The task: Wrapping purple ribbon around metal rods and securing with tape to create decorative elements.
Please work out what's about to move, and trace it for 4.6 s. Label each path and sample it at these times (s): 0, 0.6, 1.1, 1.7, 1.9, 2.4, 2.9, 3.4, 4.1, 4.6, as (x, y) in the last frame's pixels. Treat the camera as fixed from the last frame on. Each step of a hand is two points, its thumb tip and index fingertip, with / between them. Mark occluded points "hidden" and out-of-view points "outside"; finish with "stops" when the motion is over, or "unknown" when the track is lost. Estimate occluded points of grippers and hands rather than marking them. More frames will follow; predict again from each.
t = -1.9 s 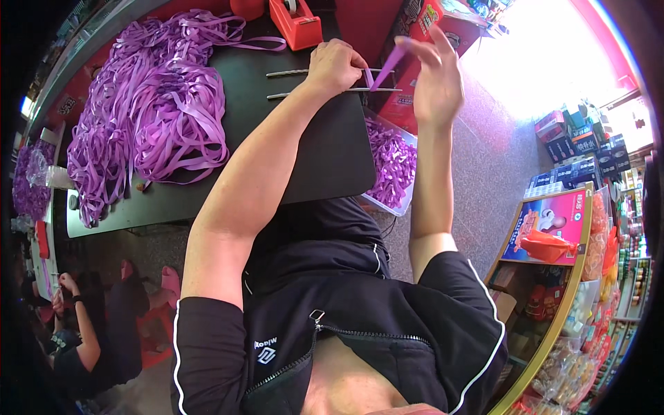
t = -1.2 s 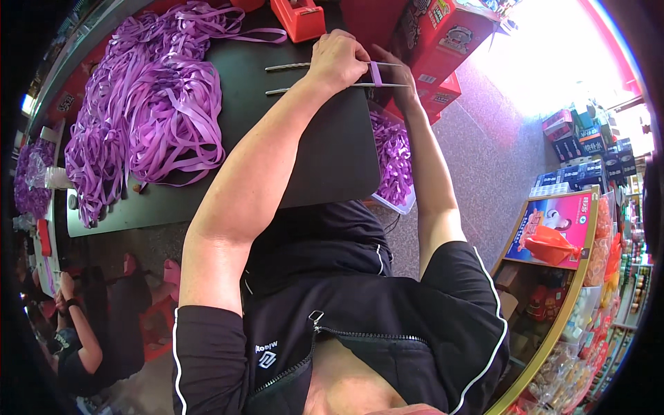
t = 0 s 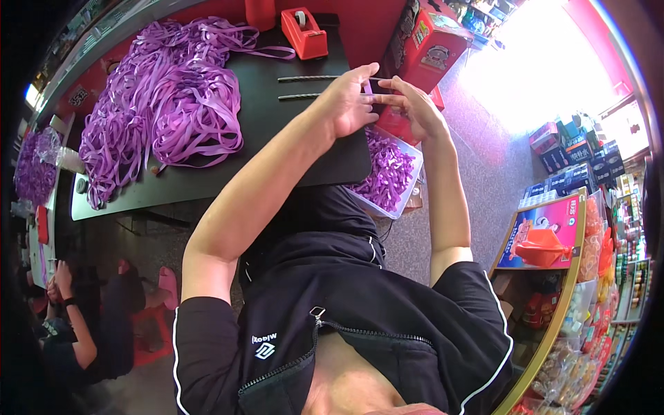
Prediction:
small piece of clear tape: hidden hidden hidden hidden hidden (321, 34) (323, 33) (324, 33) (341, 44) (375, 68)
left hand: (379, 64)/(373, 83) (356, 57)/(372, 80) (348, 53)/(367, 70) (351, 54)/(383, 54) (347, 52)/(374, 66) (351, 53)/(376, 52) (348, 56)/(377, 57) (346, 56)/(375, 58) (353, 58)/(369, 57) (370, 65)/(367, 65)
right hand: (396, 79)/(381, 85) (401, 90)/(386, 93) (346, 9)/(340, 12) (316, 19)/(320, 24) (323, 11)/(326, 15) (331, 30)/(331, 39) (331, 35)/(334, 41) (331, 35)/(333, 39) (345, 46)/(343, 49) (380, 63)/(372, 70)

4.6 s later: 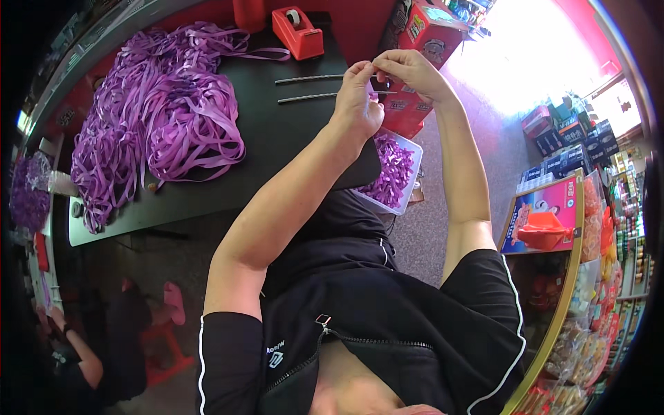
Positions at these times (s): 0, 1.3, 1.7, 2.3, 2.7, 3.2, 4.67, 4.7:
small piece of clear tape: (372, 65) (367, 69) (363, 81) hidden hidden hidden hidden hidden
left hand: (366, 63)/(363, 63) (353, 69)/(357, 70) stops
right hand: (377, 60)/(369, 67) (380, 67)/(374, 68) (364, 82)/(367, 87) (381, 72)/(376, 77) (365, 93)/(353, 83) (361, 92)/(351, 87) (384, 78)/(373, 84) (385, 77)/(374, 84)

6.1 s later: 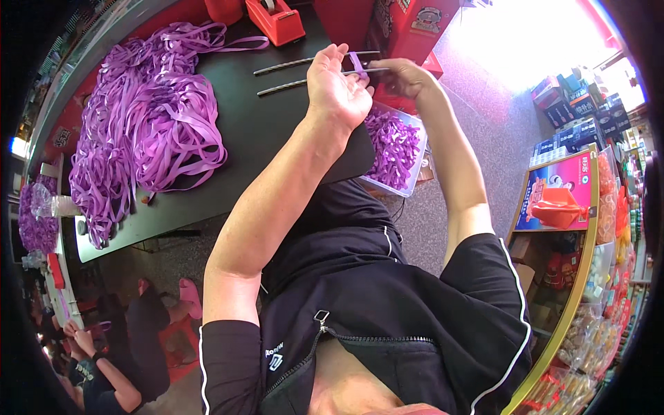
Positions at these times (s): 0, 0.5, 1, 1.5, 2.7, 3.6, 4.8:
left hand: (334, 46)/(351, 45) (332, 49)/(350, 50) (333, 47)/(345, 54) (331, 46)/(343, 49) (330, 42)/(344, 49) (335, 195)/(332, 143) (295, 209)/(299, 165)
right hand: (371, 63)/(367, 67) (351, 67)/(343, 66) (372, 67)/(359, 76) (351, 65)/(367, 60) (370, 55)/(369, 58) (356, 55)/(353, 56) (381, 54)/(388, 59)

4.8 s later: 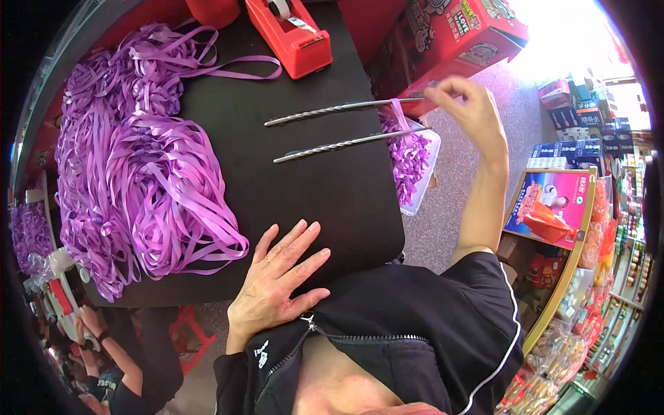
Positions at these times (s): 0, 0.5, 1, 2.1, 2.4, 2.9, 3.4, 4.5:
purple ribbon wound into a small bundle: (400, 117) (433, 121) hidden hidden hidden hidden hidden hidden
purple ribbon loop: hidden hidden hidden hidden hidden hidden (338, 302) (384, 103)
left hand: (324, 293)/(327, 253) (317, 289)/(325, 255) (313, 296)/(320, 270) (191, 292)/(176, 286) (191, 290)/(176, 283) (192, 288)/(177, 281) (186, 290)/(172, 284) (388, 86)/(382, 77)
right hand: (422, 102)/(426, 103) (435, 104)/(427, 100) (429, 144)/(432, 135) (164, 168)/(174, 148) (152, 162)/(163, 146) (142, 152)/(141, 136) (460, 359)/(450, 354) (405, 103)/(402, 97)

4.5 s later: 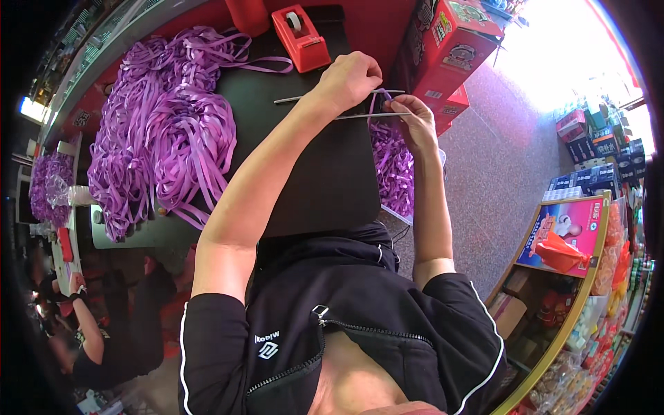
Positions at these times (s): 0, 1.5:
purple ribbon loop: (377, 100) (374, 125)
right hand: (396, 102)/(395, 98) (374, 162)/(373, 157)

